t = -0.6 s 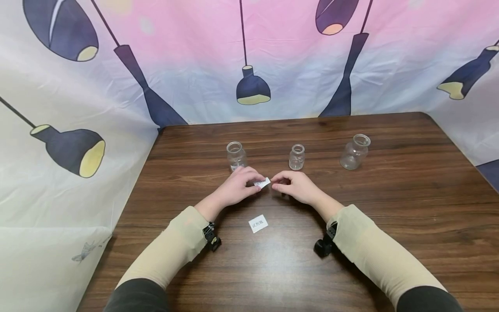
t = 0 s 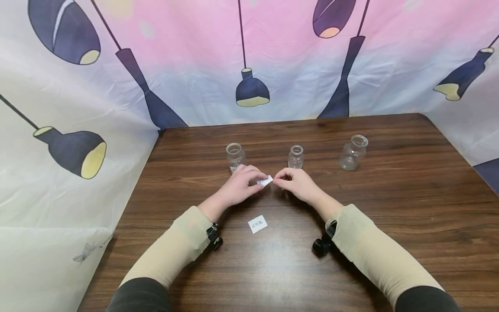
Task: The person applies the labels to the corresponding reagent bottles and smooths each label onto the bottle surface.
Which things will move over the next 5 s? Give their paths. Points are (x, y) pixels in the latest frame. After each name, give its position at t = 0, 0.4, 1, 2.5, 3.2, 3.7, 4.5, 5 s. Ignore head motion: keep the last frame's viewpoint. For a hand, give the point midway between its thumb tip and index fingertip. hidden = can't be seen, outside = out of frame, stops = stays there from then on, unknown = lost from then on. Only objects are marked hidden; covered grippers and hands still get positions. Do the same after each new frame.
white handwritten label: (266, 181) (268, 181) hidden hidden hidden (278, 175) (271, 174) (267, 174)
left hand: (259, 183) (262, 183) (269, 181) (270, 179) (271, 178) (269, 178) (259, 176) (253, 175)
right hand: (268, 182) (270, 181) (272, 181) (271, 179) (273, 180) (275, 179) (282, 177) (284, 176)

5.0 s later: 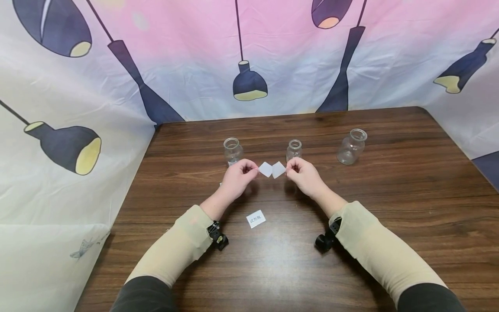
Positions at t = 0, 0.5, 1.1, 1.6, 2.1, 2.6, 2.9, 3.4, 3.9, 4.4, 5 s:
white handwritten label: (265, 169) (261, 170) (254, 167) (251, 167) (255, 167) (263, 167) (267, 169) (271, 168) (274, 163) (275, 165) (279, 167)
white label backing paper: (278, 170) (278, 170) (266, 180) (255, 187) (254, 200) stops
left hand: (251, 171) (246, 170) (239, 168) (236, 169) (240, 168) (249, 168) (254, 168) (261, 170) (266, 170) stops
right hand: (282, 172) (282, 173) (269, 182) (257, 187) (260, 185) (267, 176) (268, 174) (268, 168) (269, 167) (273, 167) (279, 166)

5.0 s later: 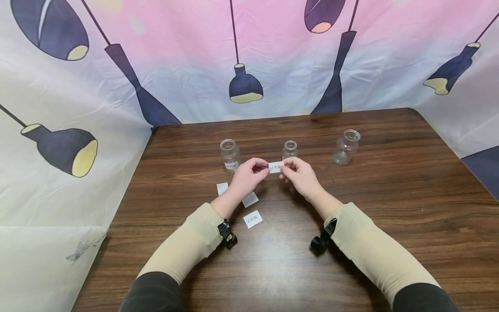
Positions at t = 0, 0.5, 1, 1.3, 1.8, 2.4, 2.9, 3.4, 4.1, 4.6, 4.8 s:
white handwritten label: (275, 167) (282, 164) (287, 162) stops
left hand: (263, 168) (269, 165) (275, 163) stops
right hand: (275, 167) (280, 164) (288, 161) stops

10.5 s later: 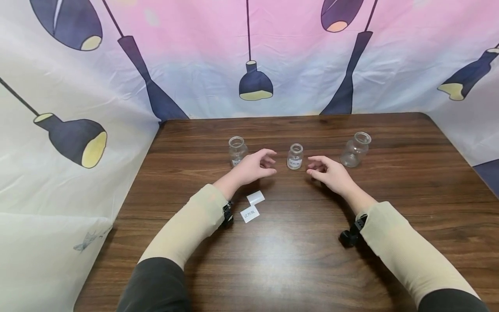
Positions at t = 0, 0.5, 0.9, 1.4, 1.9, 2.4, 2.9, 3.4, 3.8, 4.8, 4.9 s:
white handwritten label: (249, 213) (249, 213) (249, 213) (249, 213) (249, 213) (251, 214) (255, 212) (256, 208) (260, 194) (279, 178) (281, 177)
left hand: (270, 162) (262, 171) (256, 183) (252, 192) (250, 209) (250, 213) (252, 215) (254, 211) (259, 195) (274, 174) (275, 172)
right hand: (303, 164) (302, 169) (300, 170) (302, 170) (304, 169) (306, 169) (307, 169) (307, 169) (305, 169) (293, 171) (292, 172)

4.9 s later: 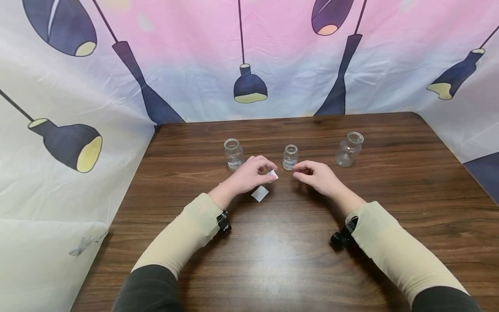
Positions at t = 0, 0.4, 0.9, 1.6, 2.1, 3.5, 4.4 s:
white handwritten label: (273, 175) (279, 171) (283, 172) (285, 172) (287, 170) hidden (285, 168)
left hand: (270, 173) (275, 168) (279, 169) (281, 170) (280, 168) (284, 170) (272, 168)

